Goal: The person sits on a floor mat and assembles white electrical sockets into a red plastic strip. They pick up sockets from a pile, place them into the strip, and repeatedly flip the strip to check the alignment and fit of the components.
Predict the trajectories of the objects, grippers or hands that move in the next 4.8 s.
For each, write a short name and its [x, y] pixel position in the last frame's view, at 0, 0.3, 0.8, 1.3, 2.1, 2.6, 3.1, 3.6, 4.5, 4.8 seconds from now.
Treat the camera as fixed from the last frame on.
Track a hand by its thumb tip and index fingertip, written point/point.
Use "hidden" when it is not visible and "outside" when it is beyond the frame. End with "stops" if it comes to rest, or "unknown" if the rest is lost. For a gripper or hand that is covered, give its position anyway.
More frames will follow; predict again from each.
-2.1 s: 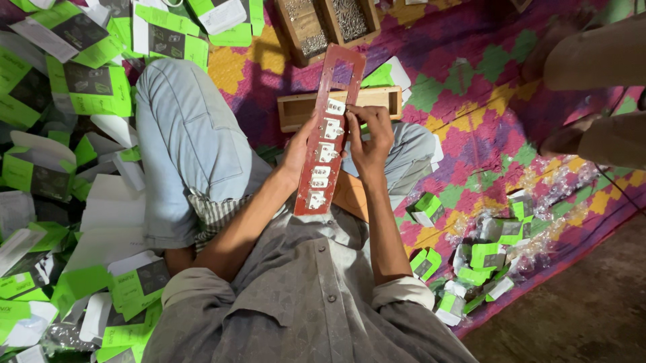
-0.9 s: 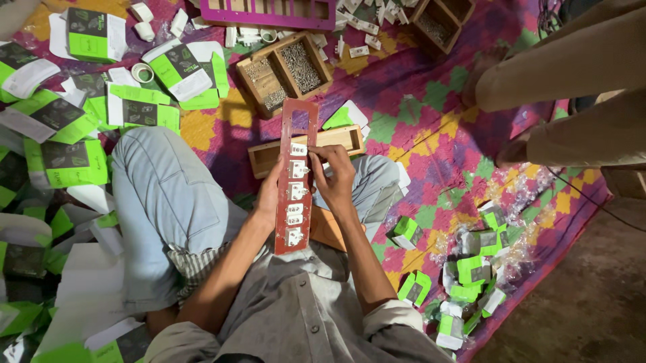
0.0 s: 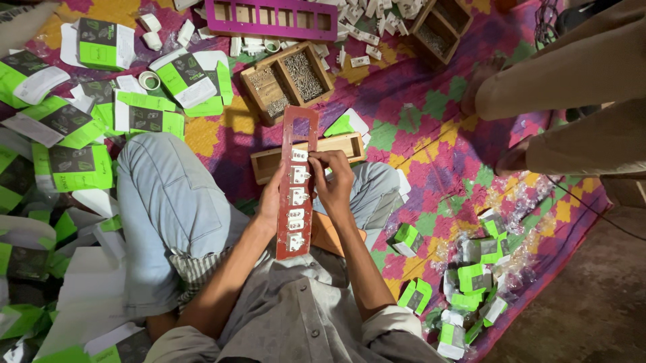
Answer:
red plastic strip with white sockets: [297, 183] [300, 182] [297, 180] [298, 176] [297, 175] [296, 175] [295, 176] [308, 177] [312, 205] [313, 207]
left hand: [282, 162]/[304, 169] [283, 164]/[305, 174] [281, 163]/[306, 169] [278, 161]/[308, 162] [276, 161]/[307, 163] [275, 160]/[307, 163] [277, 160]/[307, 163] [303, 172]/[299, 156] [318, 184]/[311, 172] [319, 188]/[312, 176]
right hand: [312, 159]/[315, 154] [312, 158]/[318, 158] [312, 169]/[319, 164] [309, 178]/[316, 159] [306, 178]/[314, 157] [303, 178]/[314, 157] [308, 175]/[320, 158] [307, 186]/[315, 157] [312, 88]/[305, 83] [310, 89]/[305, 85]

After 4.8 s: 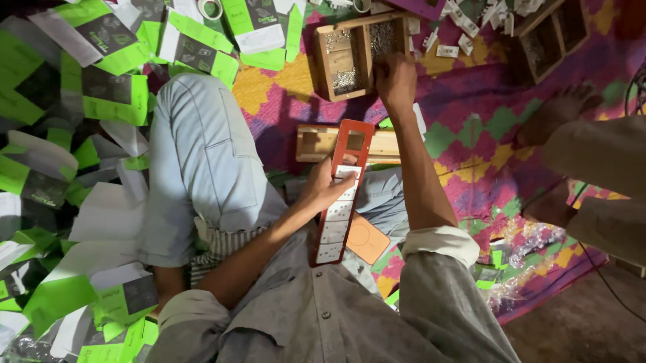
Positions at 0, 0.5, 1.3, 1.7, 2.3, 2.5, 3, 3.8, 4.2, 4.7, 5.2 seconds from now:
red plastic strip with white sockets: [342, 193] [339, 190] [341, 188] [345, 190] [340, 193] [337, 192] [332, 189] [333, 191] [334, 190] [343, 204] [334, 214]
left hand: [354, 176]/[351, 160] [351, 174]/[350, 161] [353, 176]/[354, 161] [356, 177]/[357, 160] [351, 180]/[353, 163] [350, 180]/[350, 162] [344, 172]/[344, 153] [338, 207]/[354, 164] [315, 214]/[361, 176] [316, 200]/[366, 183] [312, 220]/[344, 190]
right hand: [379, 63]/[375, 57] [408, 80]/[406, 89] [370, 179]/[372, 181] [369, 179]/[373, 183] [358, 179]/[365, 169] [356, 177]/[362, 169] [357, 175]/[360, 159] [355, 172]/[360, 156] [360, 168]/[361, 154] [363, 170]/[360, 163] [347, 178]/[348, 172]

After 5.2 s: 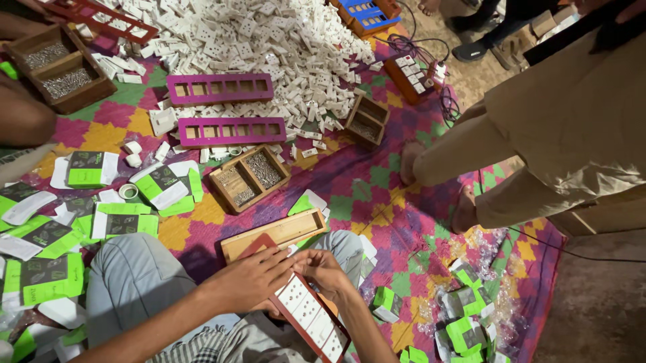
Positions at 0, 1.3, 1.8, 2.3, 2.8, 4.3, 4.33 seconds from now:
red plastic strip with white sockets: [296, 300] [198, 205] [205, 205] [206, 205] [204, 205] [251, 226] [251, 226]
left hand: [274, 313]/[289, 270] [186, 231]/[211, 215] [192, 231]/[218, 216] [193, 233]/[220, 219] [190, 231]/[219, 218] [236, 243]/[261, 236] [236, 242]/[261, 236]
right hand: [295, 266]/[294, 261] [233, 214]/[228, 198] [236, 206]/[235, 205] [240, 200]/[240, 200] [236, 206]/[239, 203] [273, 240]/[271, 237] [273, 240]/[271, 238]

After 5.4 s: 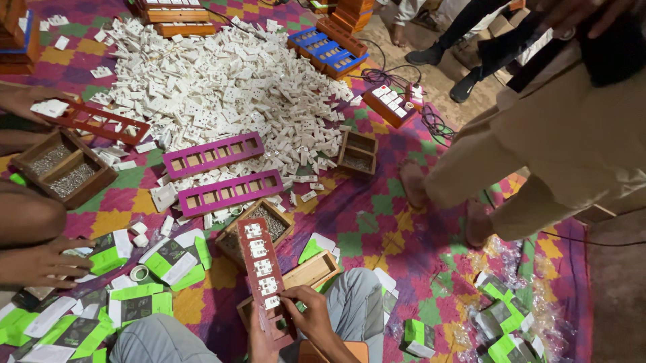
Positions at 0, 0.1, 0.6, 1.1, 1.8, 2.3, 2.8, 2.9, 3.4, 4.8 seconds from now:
red plastic strip with white sockets: [266, 282] [266, 283] [265, 283] [268, 282] [270, 281] [268, 282] [273, 271] [276, 272] [275, 266] [273, 266]
left hand: [252, 300]/[270, 287] [252, 301]/[270, 289] [253, 303]/[270, 290] [255, 305]/[277, 296] [256, 304]/[284, 298] [255, 306]/[278, 297] [258, 310]/[283, 299] [261, 308]/[288, 299] [262, 304]/[290, 294] [260, 305]/[290, 294]
right hand: [284, 301]/[283, 294] [285, 302]/[284, 296] [285, 301]/[285, 294] [291, 300]/[286, 296] [289, 301]/[288, 295] [287, 303]/[285, 295] [292, 300]/[296, 295] [293, 300]/[298, 292] [301, 321]/[296, 295] [300, 319]/[301, 297]

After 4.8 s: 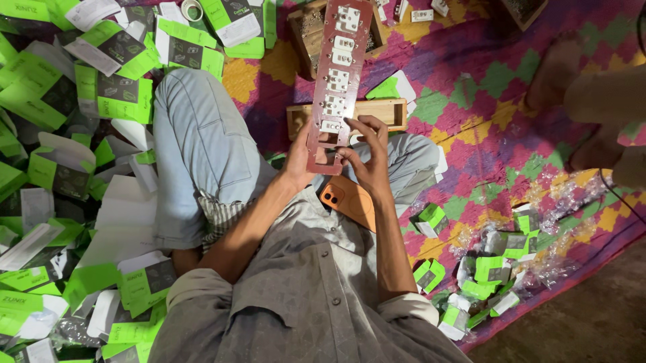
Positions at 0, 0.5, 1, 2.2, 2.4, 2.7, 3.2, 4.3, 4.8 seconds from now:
red plastic strip with white sockets: [336, 86] [335, 86] [396, 129] [373, 156] [372, 158] [370, 160] [379, 168] [369, 153] [376, 151]
small white switch module: hidden hidden hidden hidden hidden hidden hidden [360, 135] [339, 160]
left hand: [307, 118]/[340, 124] [308, 117]/[340, 123] [355, 164]/[341, 124] [327, 137]/[326, 136] [328, 139]/[323, 137] [336, 142]/[338, 144] [336, 154]/[337, 150] [324, 134]/[325, 131] [326, 129]/[330, 130]
right hand: [338, 151]/[350, 133] [337, 152]/[352, 132] [400, 156]/[394, 127] [398, 146]/[388, 150] [367, 98]/[366, 88] [366, 27]/[362, 12] outside [366, 136]/[372, 127] [352, 161]/[340, 156]

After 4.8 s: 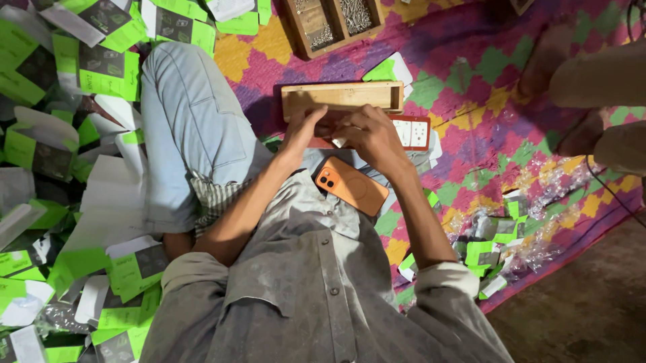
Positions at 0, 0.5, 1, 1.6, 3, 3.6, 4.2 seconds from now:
red plastic strip with white sockets: [373, 132] [370, 132] [371, 132] [372, 137] [357, 135] [363, 140] [359, 149]
left hand: [323, 109]/[327, 110] [328, 110]/[329, 111] [339, 134]/[331, 118] [346, 138]/[339, 118] [329, 139]/[322, 124] [331, 142]/[330, 124] [334, 151]/[324, 134]
right hand: [351, 141]/[339, 134] [342, 143]/[330, 137] [354, 154]/[341, 144] [321, 35]/[313, 19] [325, 61]/[327, 50] [335, 79]/[334, 73] [341, 21]/[336, 6]

